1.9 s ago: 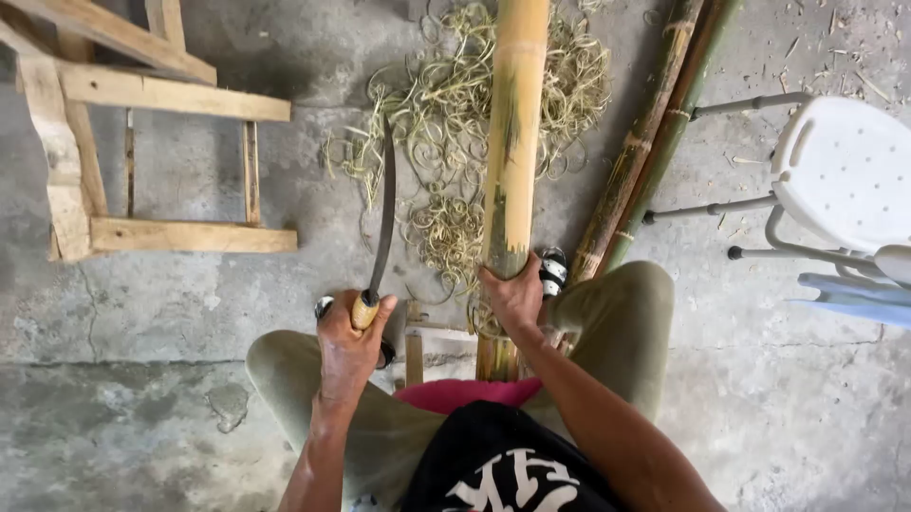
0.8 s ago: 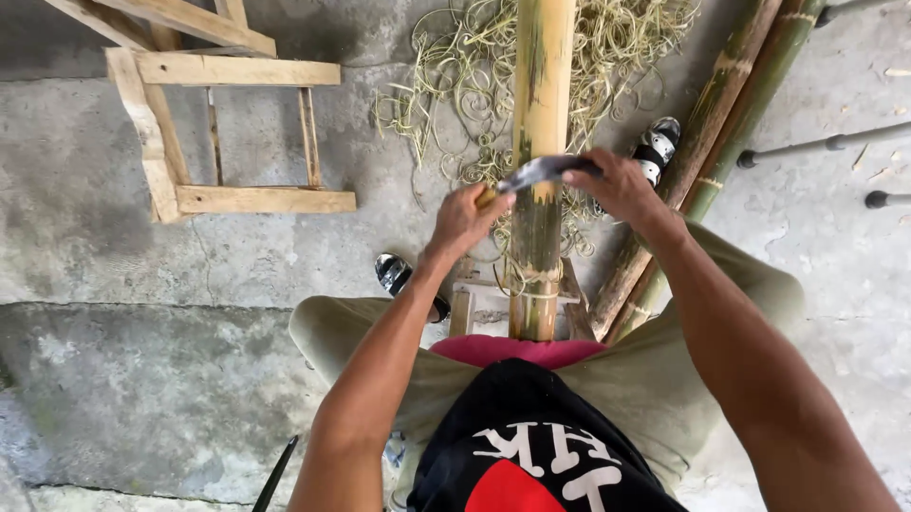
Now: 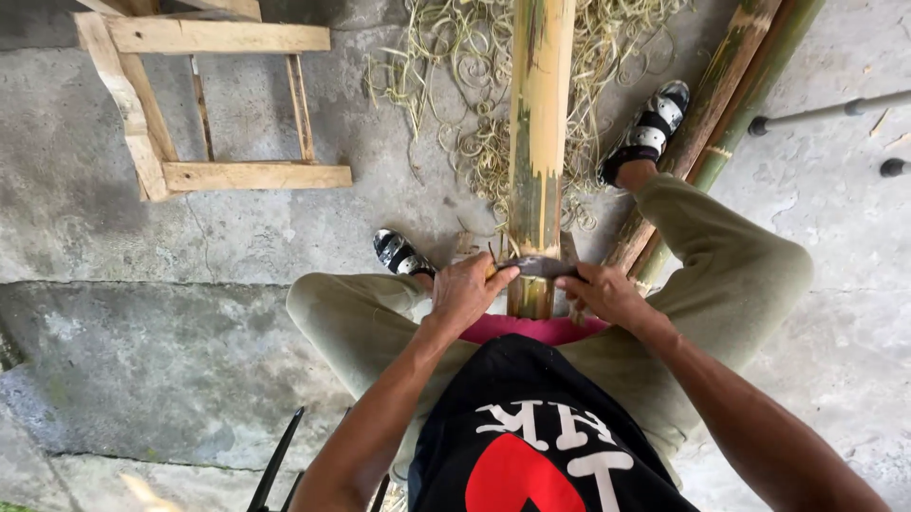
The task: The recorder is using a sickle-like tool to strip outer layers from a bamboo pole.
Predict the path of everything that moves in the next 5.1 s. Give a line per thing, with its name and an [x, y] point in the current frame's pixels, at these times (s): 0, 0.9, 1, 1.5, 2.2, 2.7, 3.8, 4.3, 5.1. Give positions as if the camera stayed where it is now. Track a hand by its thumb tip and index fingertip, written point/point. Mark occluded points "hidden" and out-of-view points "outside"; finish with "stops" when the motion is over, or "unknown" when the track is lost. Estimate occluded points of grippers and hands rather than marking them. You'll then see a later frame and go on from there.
curved sickle with wooden handle: [535, 266] [529, 218] [532, 150] [527, 249] [523, 190] [529, 148] [533, 115] [525, 246] [522, 244]
left hand: [516, 272]/[487, 277] [508, 225]/[484, 238] [509, 163]/[486, 176] [501, 252]/[481, 256] [501, 202]/[483, 201] [506, 176]/[487, 185] [515, 138]/[491, 131] [513, 259]/[492, 256] [517, 268]/[497, 260]
right hand: [561, 281]/[567, 288] [563, 224]/[569, 233] [558, 158]/[585, 166] [557, 257]/[579, 263] [556, 195]/[586, 206] [556, 148]/[575, 150] [557, 129]/[579, 125] [555, 248]/[559, 248] [550, 251]/[555, 251]

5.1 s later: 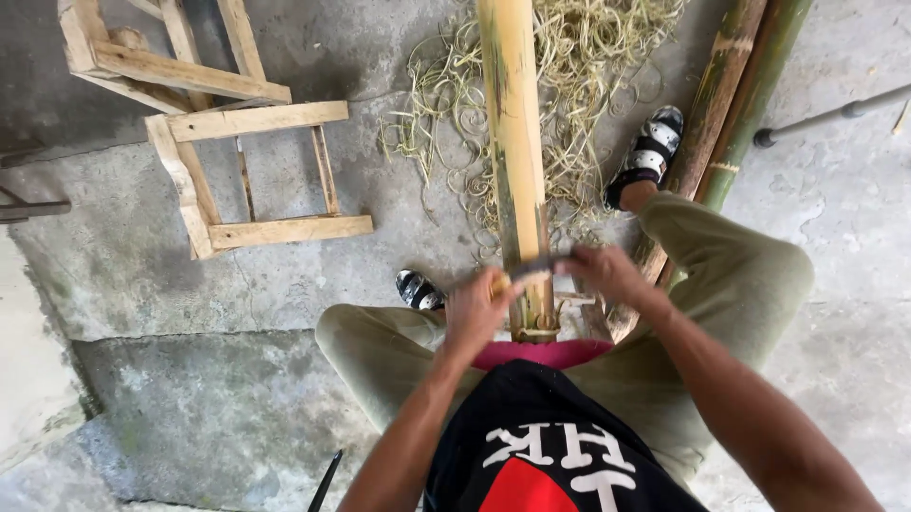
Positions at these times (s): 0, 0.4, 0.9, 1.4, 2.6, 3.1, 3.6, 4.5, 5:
curved sickle with wooden handle: [530, 266] [531, 163] [531, 206] [534, 254] [535, 242] [531, 231] [531, 270] [529, 250] [532, 236]
left hand: [522, 288]/[505, 283] [508, 185]/[491, 188] [516, 231]/[496, 235] [524, 272]/[504, 270] [518, 259]/[501, 262] [512, 243]/[495, 243] [510, 279]/[500, 281] [508, 269]/[499, 266] [512, 267]/[499, 274]
right hand: [561, 270]/[569, 269] [545, 170]/[567, 165] [554, 212]/[561, 209] [558, 247]/[564, 246] [566, 253]/[580, 256] [560, 239]/[590, 243] [561, 265]/[584, 270] [551, 247]/[582, 242] [561, 245]/[588, 243]

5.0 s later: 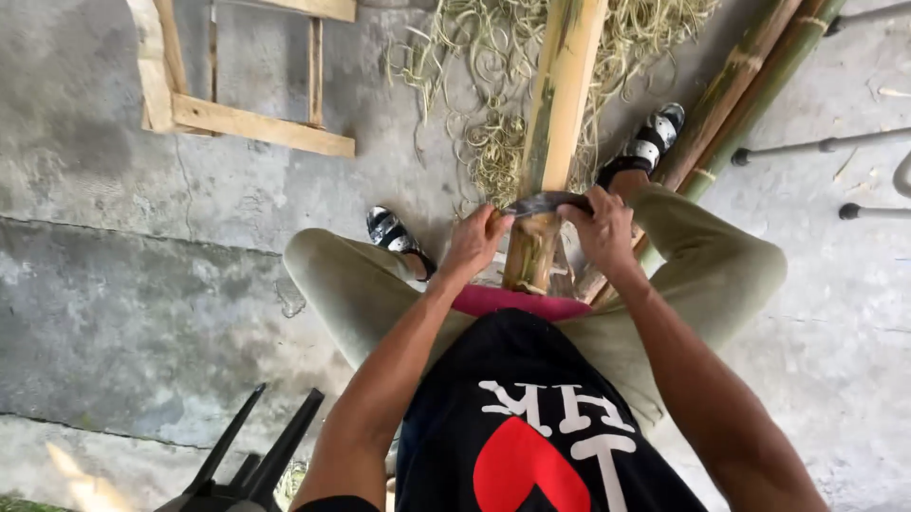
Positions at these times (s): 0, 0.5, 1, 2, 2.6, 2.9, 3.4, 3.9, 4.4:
curved sickle with wooden handle: [535, 203] [522, 270] [299, 186] [286, 183] [282, 182] [284, 182] [288, 177] [308, 192] [492, 109]
pale partly shaved bamboo pole: [565, 71] [565, 71] [565, 71] [565, 71] [565, 71] [565, 71] [565, 71] [578, 32] [573, 62]
left hand: [512, 228]/[493, 234] [499, 284]/[484, 272] [315, 235]/[319, 241] [298, 236]/[313, 243] [297, 236]/[310, 243] [297, 240]/[310, 246] [301, 232]/[317, 239] [314, 242]/[331, 248] [454, 161]/[453, 164]
right hand: [559, 219]/[583, 223] [553, 273]/[568, 266] [526, 265]/[529, 245] [520, 271]/[535, 248] [527, 280]/[526, 274] [519, 311]/[520, 309] [537, 200]/[575, 185] [533, 211]/[560, 191] [728, 85]/[733, 86]

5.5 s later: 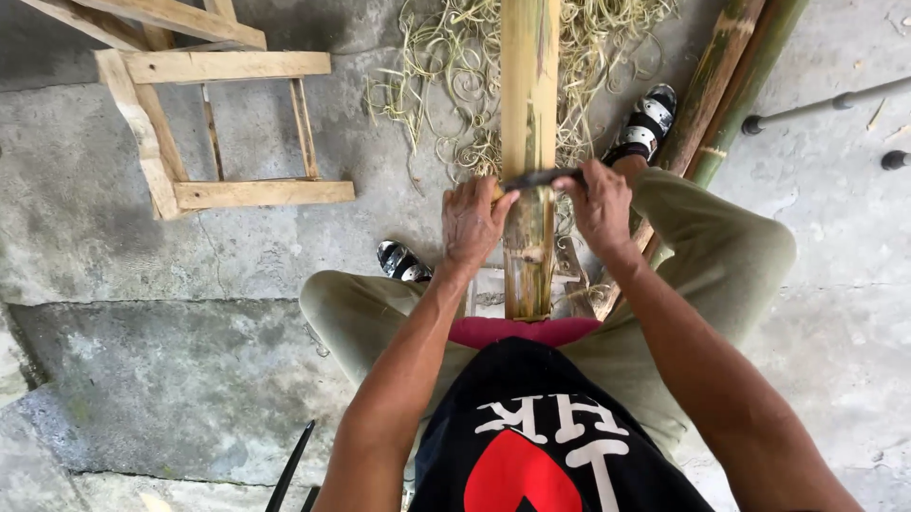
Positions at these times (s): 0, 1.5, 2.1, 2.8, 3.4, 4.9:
curved sickle with wooden handle: [535, 178] [535, 207] [533, 227] [539, 185] [541, 124] [526, 246]
left hand: [516, 194]/[497, 191] [515, 223]/[501, 218] [518, 243]/[502, 235] [519, 204]/[503, 193] [519, 146]/[501, 134] [512, 277]/[495, 263]
right hand: [562, 178]/[584, 189] [567, 213]/[576, 216] [562, 230]/[577, 237] [560, 189]/[577, 195] [566, 132]/[589, 136] [565, 250]/[576, 243]

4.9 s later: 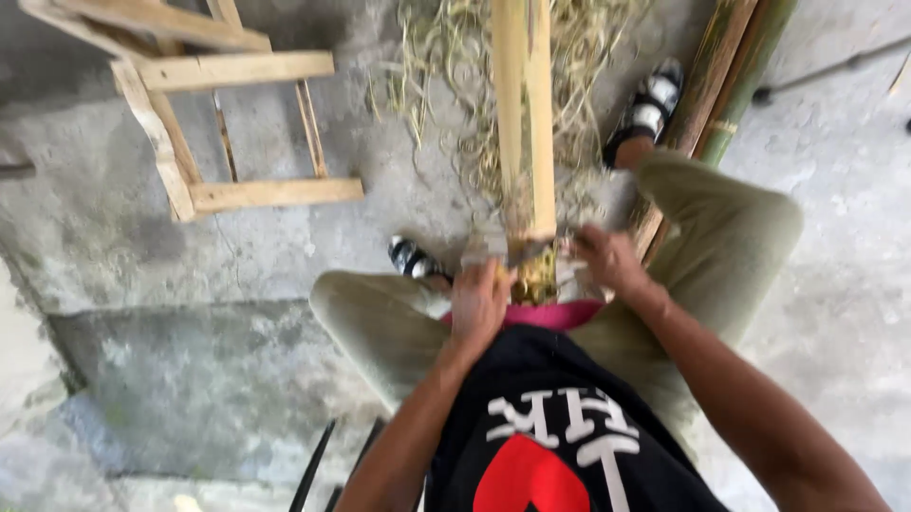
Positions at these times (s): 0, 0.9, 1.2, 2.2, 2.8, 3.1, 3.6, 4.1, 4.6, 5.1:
curved sickle with wooden handle: [528, 250] [525, 245] [518, 118] [530, 197] [524, 150] [529, 262] [513, 79] [527, 254] [514, 55] [530, 223]
left hand: [514, 283]/[497, 270] [497, 264]/[487, 262] [497, 136]/[482, 148] [506, 208]/[493, 208] [502, 161]/[486, 159] [505, 267]/[489, 261] [496, 95]/[479, 103] [501, 263]/[488, 253] [496, 74]/[481, 83] [501, 233]/[490, 226]
right hand: [569, 252]/[580, 244] [564, 247]/[573, 246] [555, 119]/[574, 123] [568, 201]/[587, 209] [557, 147]/[579, 157] [564, 267]/[586, 275] [535, 82]/[568, 86] [558, 259]/[584, 267] [539, 60]/[573, 68] [566, 225]/[584, 234]

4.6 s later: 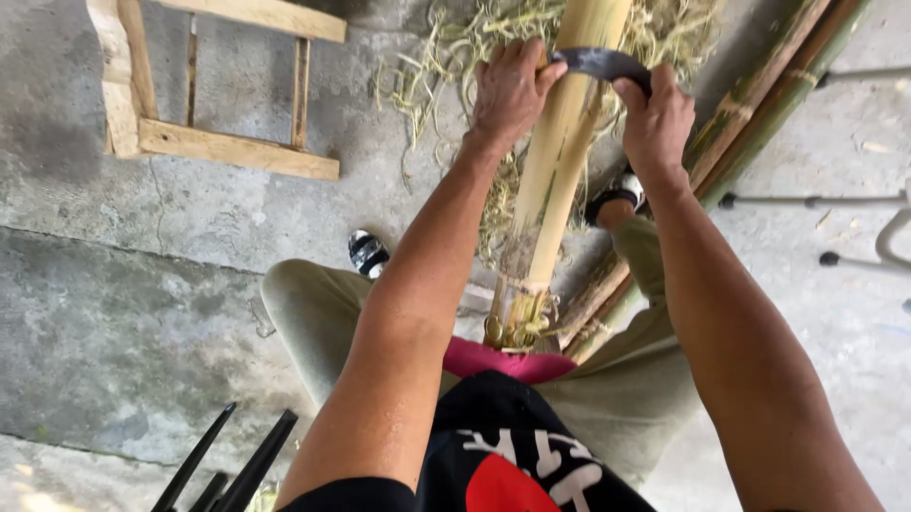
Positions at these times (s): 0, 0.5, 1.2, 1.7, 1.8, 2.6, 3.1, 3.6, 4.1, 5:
curved sickle with wooden handle: [589, 61] [550, 234] [568, 139] [534, 261] [546, 211] [533, 278] [529, 265] [531, 267] [531, 261] [532, 288]
left hand: [563, 72]/[540, 75] [524, 238]/[509, 226] [543, 146]/[523, 141] [507, 267]/[491, 263] [519, 211]/[504, 208] [507, 278]/[494, 265] [505, 263]/[491, 263] [499, 272]/[483, 280] [501, 271]/[484, 268] [505, 293]/[492, 278]
right hand: [615, 76]/[643, 96] [584, 246]/[596, 259] [604, 151]/[620, 164] [567, 281]/[579, 285] [579, 230]/[596, 242] [562, 290]/[585, 301] [561, 282]/[586, 290] [559, 273]/[571, 284] [568, 267]/[578, 268] [563, 299]/[583, 305]

